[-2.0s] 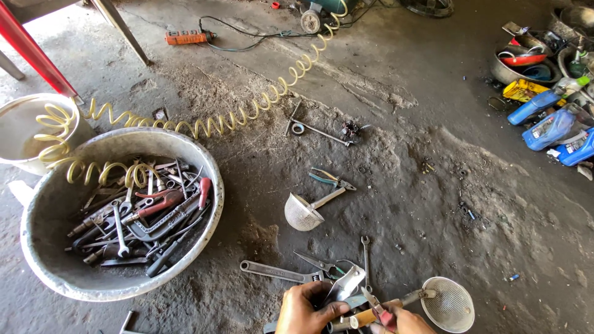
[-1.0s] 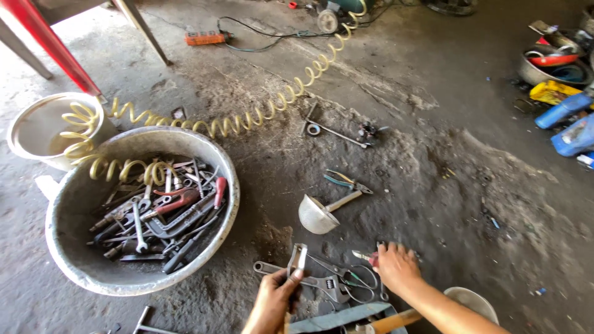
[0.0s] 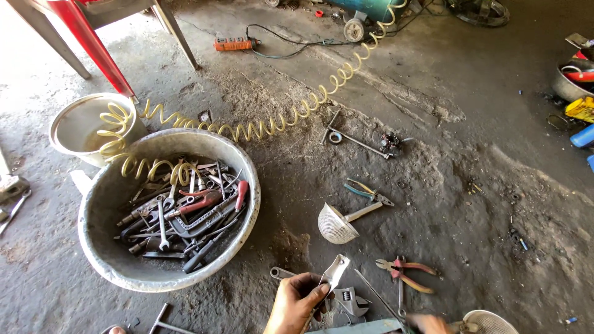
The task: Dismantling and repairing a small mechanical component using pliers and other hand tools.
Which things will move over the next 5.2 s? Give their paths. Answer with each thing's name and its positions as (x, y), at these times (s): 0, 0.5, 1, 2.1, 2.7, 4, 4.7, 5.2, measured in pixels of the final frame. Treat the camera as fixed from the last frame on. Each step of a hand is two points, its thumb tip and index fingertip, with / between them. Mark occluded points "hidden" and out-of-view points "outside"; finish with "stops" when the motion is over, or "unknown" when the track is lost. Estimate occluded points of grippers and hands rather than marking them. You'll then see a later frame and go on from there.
metal scissors: (392, 309) (377, 327) hidden (386, 315) (385, 314) (387, 317) (386, 312) (391, 315)
bent shiny metal piece: (335, 272) (357, 291) (372, 297) (378, 296) (385, 297) (378, 301) (368, 285) (379, 301)
left hand: (327, 285)/(330, 284) (344, 306)/(346, 307) (357, 313)/(357, 311) (361, 311)/(361, 302) (369, 317)/(364, 307) (362, 318)/(364, 314) (358, 305)/(349, 311) (367, 324)/(349, 321)
right hand: (402, 330)/(406, 313) outside unknown

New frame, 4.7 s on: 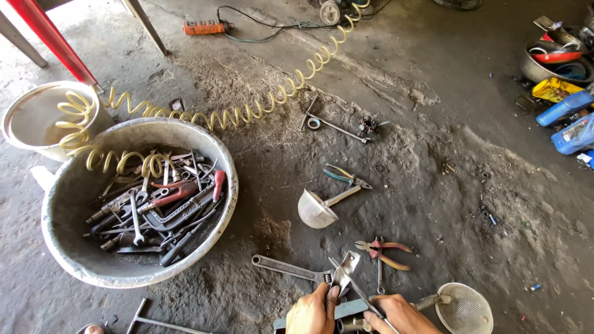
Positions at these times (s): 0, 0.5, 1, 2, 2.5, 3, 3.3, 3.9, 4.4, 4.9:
metal scissors: (362, 294) (365, 297) (370, 297) (371, 313) (372, 305) (371, 309) (368, 306) (368, 310) (368, 313) (366, 318)
bent shiny metal piece: (346, 269) (357, 283) (365, 286) (359, 296) (358, 296) (361, 296) (358, 293) (359, 298) (355, 296) (360, 302)
left hand: (337, 289)/(329, 295) (346, 306)/(329, 305) (346, 316)/(337, 310) (344, 326)/(335, 319) (346, 333)/(343, 322) (346, 333)/(343, 326) (343, 333)/outside (346, 333)/outside outside outside
right hand: (367, 314)/(372, 316) (369, 317)/(377, 321) outside (381, 328)/(380, 314) (383, 330)/(380, 308) (381, 329)/(381, 305) (379, 328)/(378, 306) (377, 328)/(375, 302) (378, 328)/(378, 307) (372, 330)/(375, 303)

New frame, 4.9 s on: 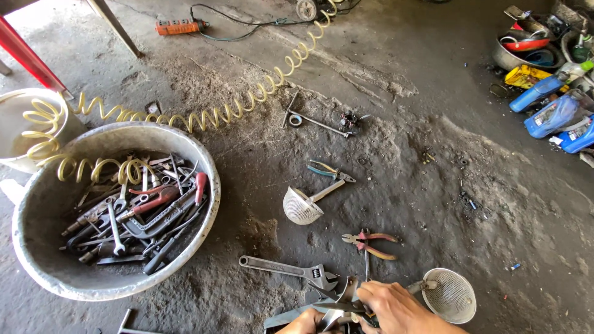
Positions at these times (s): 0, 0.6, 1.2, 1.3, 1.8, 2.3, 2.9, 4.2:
metal scissors: (348, 307) (347, 306) (348, 268) (348, 263) (345, 259) (345, 259) (345, 259) hidden
bent shiny metal piece: (348, 293) (341, 289) (310, 267) (314, 271) (337, 267) (331, 302) (349, 257) (339, 259)
wooden handle with metal shank: hidden hidden (295, 306) (298, 304) (325, 294) (319, 292) (314, 291) (260, 300)
left hand: (335, 332)/outside (331, 333)/(330, 330) (293, 308)/(296, 314) (296, 312)/(303, 314) (334, 307)/(319, 300) (334, 318)/(323, 309) (319, 308)/(312, 307) (335, 272)/(333, 269)
right hand: (359, 319)/(361, 292) (361, 320)/(364, 298) (361, 289)/(367, 264) (357, 288)/(362, 267) (335, 271)/(340, 269) (337, 295)/(338, 285) (350, 255)/(346, 263) (357, 263)/(351, 258)

